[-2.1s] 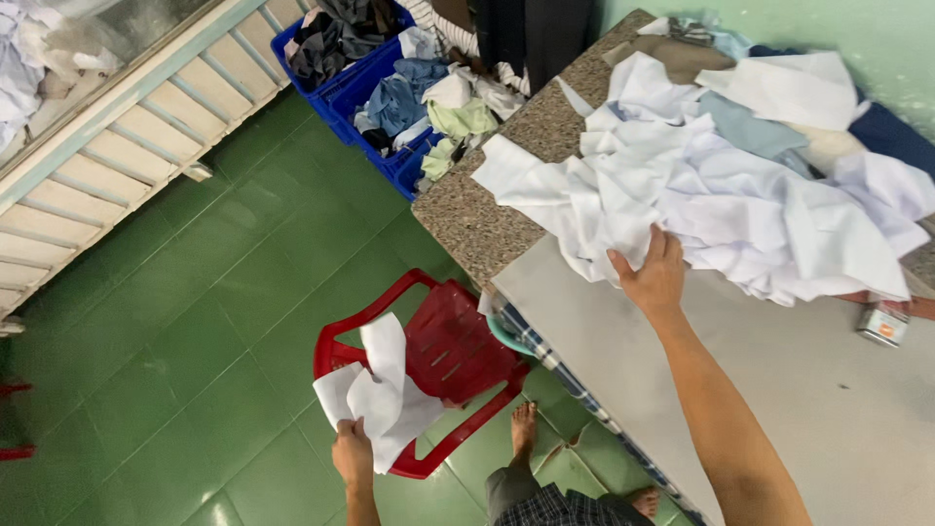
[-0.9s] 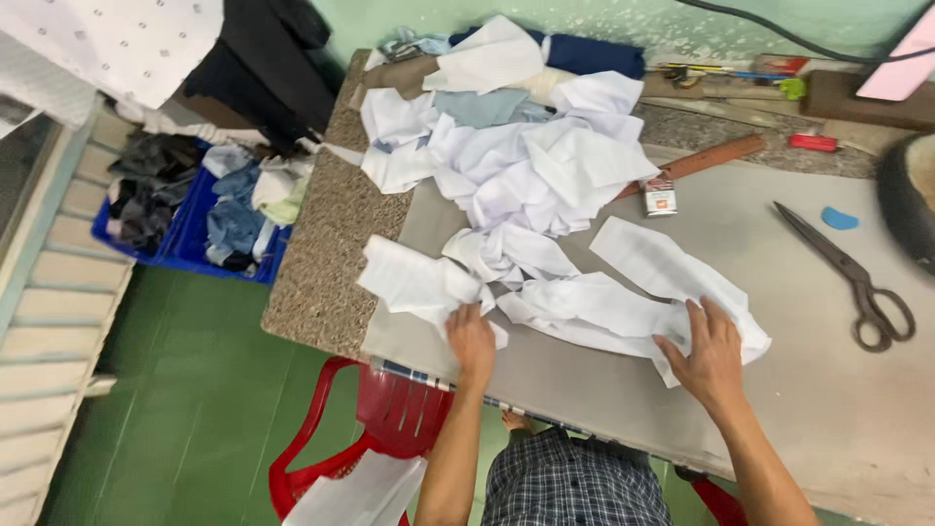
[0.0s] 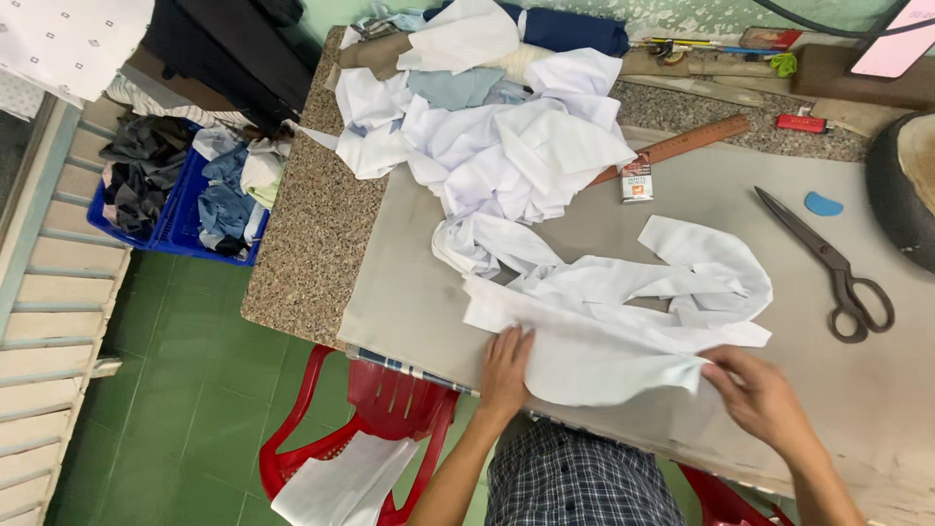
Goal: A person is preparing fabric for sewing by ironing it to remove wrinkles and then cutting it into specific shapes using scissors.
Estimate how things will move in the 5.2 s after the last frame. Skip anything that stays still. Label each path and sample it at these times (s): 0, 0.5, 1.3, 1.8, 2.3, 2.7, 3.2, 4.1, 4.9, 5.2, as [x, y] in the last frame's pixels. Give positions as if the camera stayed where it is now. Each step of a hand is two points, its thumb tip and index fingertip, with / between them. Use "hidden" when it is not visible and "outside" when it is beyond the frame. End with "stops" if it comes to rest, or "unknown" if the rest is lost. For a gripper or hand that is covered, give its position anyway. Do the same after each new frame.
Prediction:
wide white fabric offcut: [592, 351] [500, 349] [437, 210] stops
narrow white fabric panel: [709, 263] [709, 263] [698, 290] [369, 428] [382, 378] [377, 429] [377, 429] hidden hidden hidden
long white fabric strip: [570, 278] [570, 278] [570, 278] [570, 278] [570, 278] [570, 278] [570, 278] [659, 266] [580, 274] [319, 234]
crumpled white fabric scrap: [558, 150] [558, 150] [558, 150] [558, 150] [558, 150] [558, 150] [558, 150] [558, 150] [558, 150] [581, 113]
left hand: [531, 379]/[532, 332] [484, 343]/[473, 322] [617, 314]/[584, 225] [309, 438]/[314, 436] [349, 428]/[330, 420] [377, 394]/[361, 380] unknown
right hand: [697, 370]/[695, 363] [616, 361]/[611, 342] [694, 265]/[674, 245] [452, 400]/[449, 382] [544, 384]/[538, 358] [583, 428]/[569, 402] [725, 338]/[724, 324] [641, 294]/[683, 249] [582, 304]/[569, 273] [580, 147]/[619, 122]

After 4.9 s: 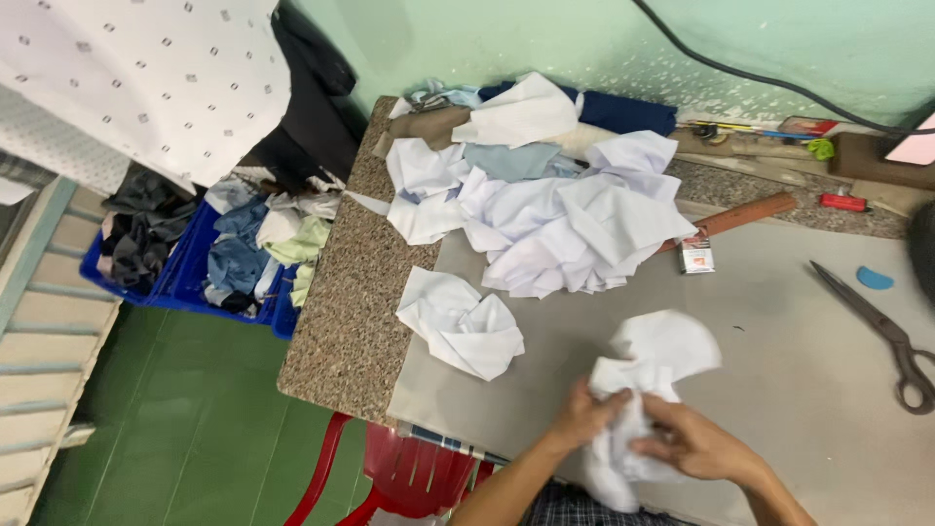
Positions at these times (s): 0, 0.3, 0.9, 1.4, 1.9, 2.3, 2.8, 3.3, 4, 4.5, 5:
large black tailor's scissors: [891, 335] [891, 335] [891, 335] [891, 335] [790, 290] stops
long white fabric strip: [640, 392] [352, 337] stops
crumpled white fabric scrap: [621, 219] [624, 218] [764, 352] [648, 383] [402, 310] [422, 304] [403, 292] [409, 298] stops
large lavender-white fabric piece: [541, 241] [541, 241] [541, 241] [541, 241] [541, 241] [546, 229] [711, 305] [724, 346] [622, 365] [584, 364] [576, 363]
ragged lavender-white fabric remnant: [634, 158] [634, 158] [634, 158] [634, 158] [634, 158] [634, 158] [634, 158] [634, 158] [634, 158] [617, 187] [744, 394]
left hand: [625, 398]/[618, 356] [346, 352]/[332, 348] [494, 344]/[487, 321] [648, 415]/[629, 353] [418, 333]/[410, 313] [484, 318]/[470, 297] [475, 313]/[452, 293] [617, 330]/[621, 296] [591, 412]/[589, 351] [586, 414]/[589, 372] [579, 400]/[583, 366]
right hand: [647, 428]/[628, 391] [629, 256]/[664, 232] [840, 392]/[826, 379] [779, 349]/[776, 329] [790, 305]/[808, 306] [575, 264]/[582, 225] [890, 342]/[892, 350] [695, 405]/[747, 373] [604, 394]/[603, 400] [601, 232]/[606, 230] [873, 439]/[870, 431]

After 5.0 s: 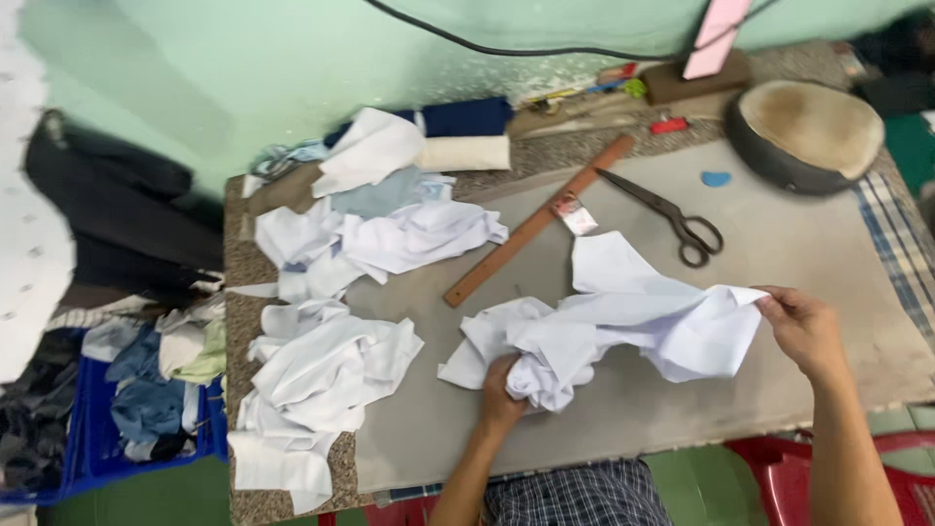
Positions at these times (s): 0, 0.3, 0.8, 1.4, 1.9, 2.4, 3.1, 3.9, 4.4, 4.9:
large black tailor's scissors: [671, 213] [671, 213] [671, 213] [671, 213] [671, 213] [671, 213] [653, 205] [672, 207] [682, 417] [648, 384]
large lavender-white fabric piece: [511, 355] [483, 346] [427, 285] [443, 277] stops
ragged lavender-white fabric remnant: [657, 310] [648, 318] [655, 309] [713, 300] [747, 284] [717, 283] [693, 300] stops
white fabric yoke piece: hidden hidden hidden hidden [507, 160] [548, 269] [550, 336] [533, 360] stops
left hand: [531, 386]/[520, 353] [503, 369]/[484, 337] [500, 350]/[456, 333] [602, 347]/[598, 342] [490, 130]/[491, 138] [520, 262]/[519, 272] [561, 302]/[554, 298] [530, 394]/[535, 384] [531, 399]/[542, 385] [532, 402]/[541, 383]
right hand: [761, 299]/[757, 293] [768, 343]/[777, 326] [773, 295]/[767, 291] [722, 307]/[724, 287] [807, 280]/[801, 276] [730, 307]/[752, 267] [678, 259]/[670, 218] [677, 246]/[684, 229] [706, 445]/[708, 451] [661, 419]/[661, 410]

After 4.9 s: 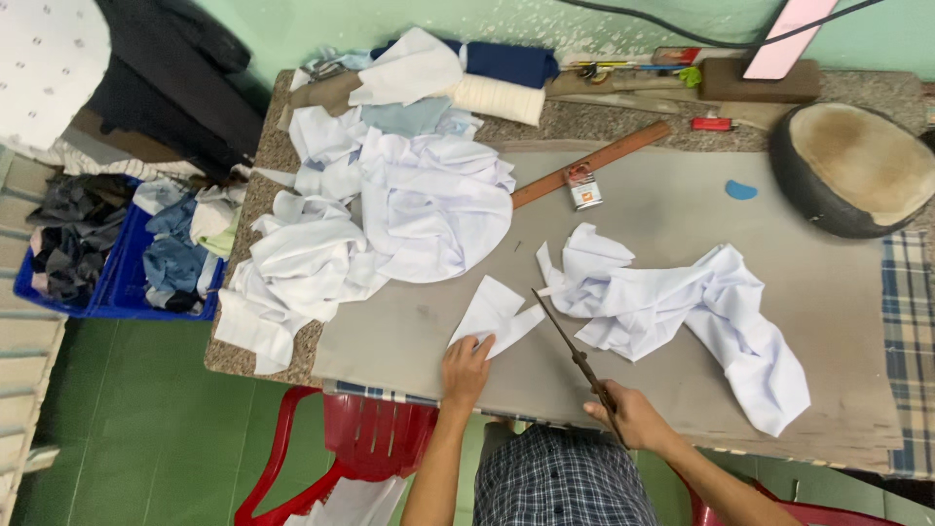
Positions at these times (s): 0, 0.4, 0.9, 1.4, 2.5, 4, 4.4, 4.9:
large black tailor's scissors: [580, 359] [694, 212] stops
ragged lavender-white fabric remnant: [672, 307] [672, 307] [677, 295] [614, 219] [632, 122] [581, 103] stops
white fabric yoke piece: [494, 316] [491, 318] [491, 318] [495, 322] [501, 319] [659, 327] [581, 274] [493, 247]
long white shaped fabric panel: [763, 373] [763, 373] [801, 374] hidden [682, 280] [765, 366] [782, 371] [853, 395]
left hand: [480, 352]/[493, 336] [484, 345]/[491, 329] [480, 346]/[492, 326] [481, 354]/[489, 334] [522, 341]/[533, 318] [667, 357]/[678, 326] [594, 252]/[601, 250] [732, 377]/[763, 291]
right hand: [587, 403]/[594, 399] [694, 250]/[708, 238] [703, 302]/[739, 290] [634, 220]/[631, 177] [694, 290]/[692, 300] [840, 406]/[837, 413] [832, 399]/[840, 404] [788, 367]/[786, 369]

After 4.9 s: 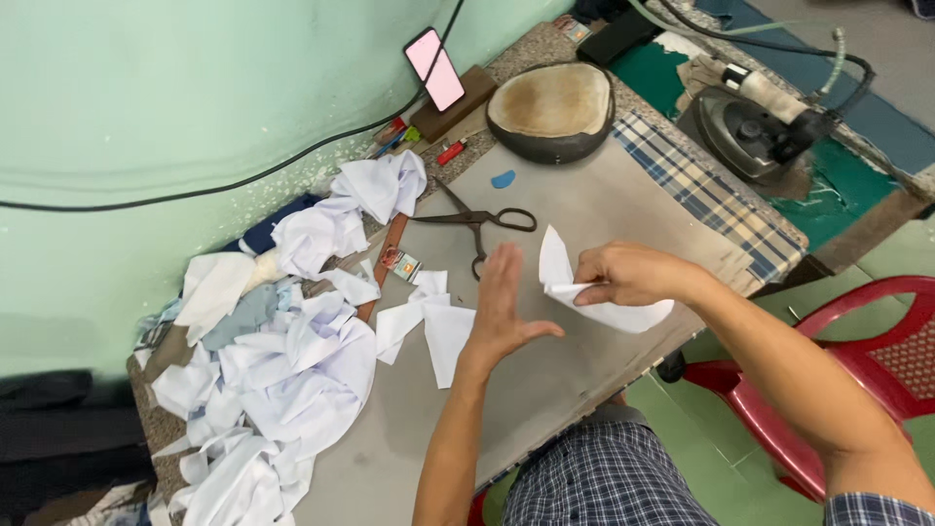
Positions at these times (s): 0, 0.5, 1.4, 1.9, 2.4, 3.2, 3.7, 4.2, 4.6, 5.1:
white fabric yoke piece: [450, 339] [450, 339] [450, 339] [450, 339] [450, 339] [334, 383] [305, 465] [599, 240] [597, 242] [449, 358]
long white shaped fabric panel: [599, 297] [509, 331] [533, 331] [471, 402] [466, 415] outside outside stops
left hand: [560, 331]/[522, 258] [461, 366]/[461, 355] [406, 395]/[392, 388] [387, 439]/[398, 448] [365, 484]/[360, 484] outside [376, 514]/outside [498, 363]/[484, 358] [547, 333]/[528, 317] [446, 399]/[423, 374]
right hand: [579, 296]/[584, 296] [557, 315]/[557, 324] [512, 352]/[510, 329] [458, 390]/[451, 382] [501, 360]/[505, 350] [375, 398]/[352, 380] [359, 382]/[375, 394] [643, 261]/[644, 253] [594, 209]/[612, 203] [469, 357]/[466, 352]

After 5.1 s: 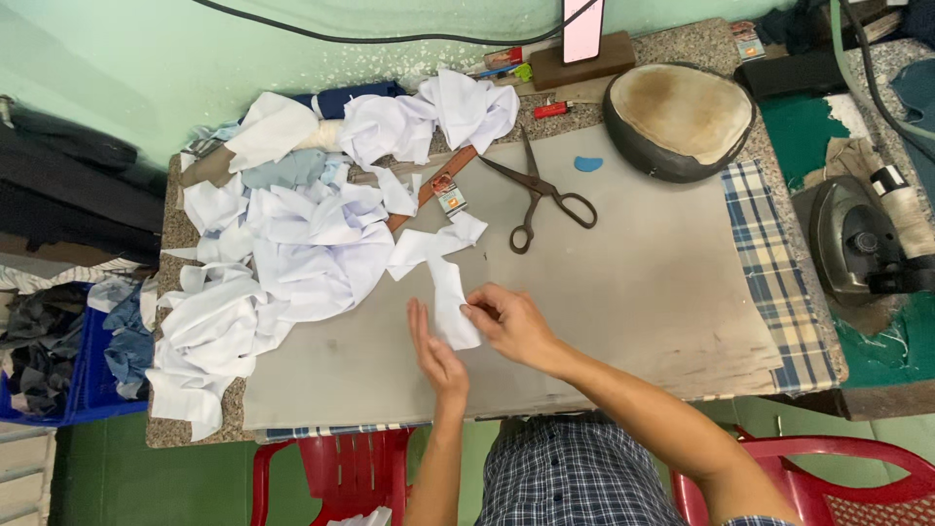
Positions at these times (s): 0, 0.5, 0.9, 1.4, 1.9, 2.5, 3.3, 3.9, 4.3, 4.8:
white fabric yoke piece: [453, 302] [514, 321] [514, 316] [494, 300] [520, 319] [547, 328] [506, 338] [497, 340] stops
left hand: [433, 336]/[424, 304] [472, 351]/[454, 337] [468, 329]/[455, 331] [530, 332]/[483, 303] [443, 350]/[454, 332] [493, 367]/[475, 338] [491, 342]/[486, 336] [447, 357]/[440, 348] [445, 355]/[438, 348] [463, 352]/[440, 333]
right hand: [472, 312]/[472, 306] [593, 314]/[593, 297] [505, 339]/[502, 317] [493, 291]/[492, 285] [627, 303]/[638, 301] [667, 316]/[692, 294] [548, 354]/[547, 326] [541, 379]/[536, 341] [542, 378]/[538, 341] [516, 245]/[559, 208]

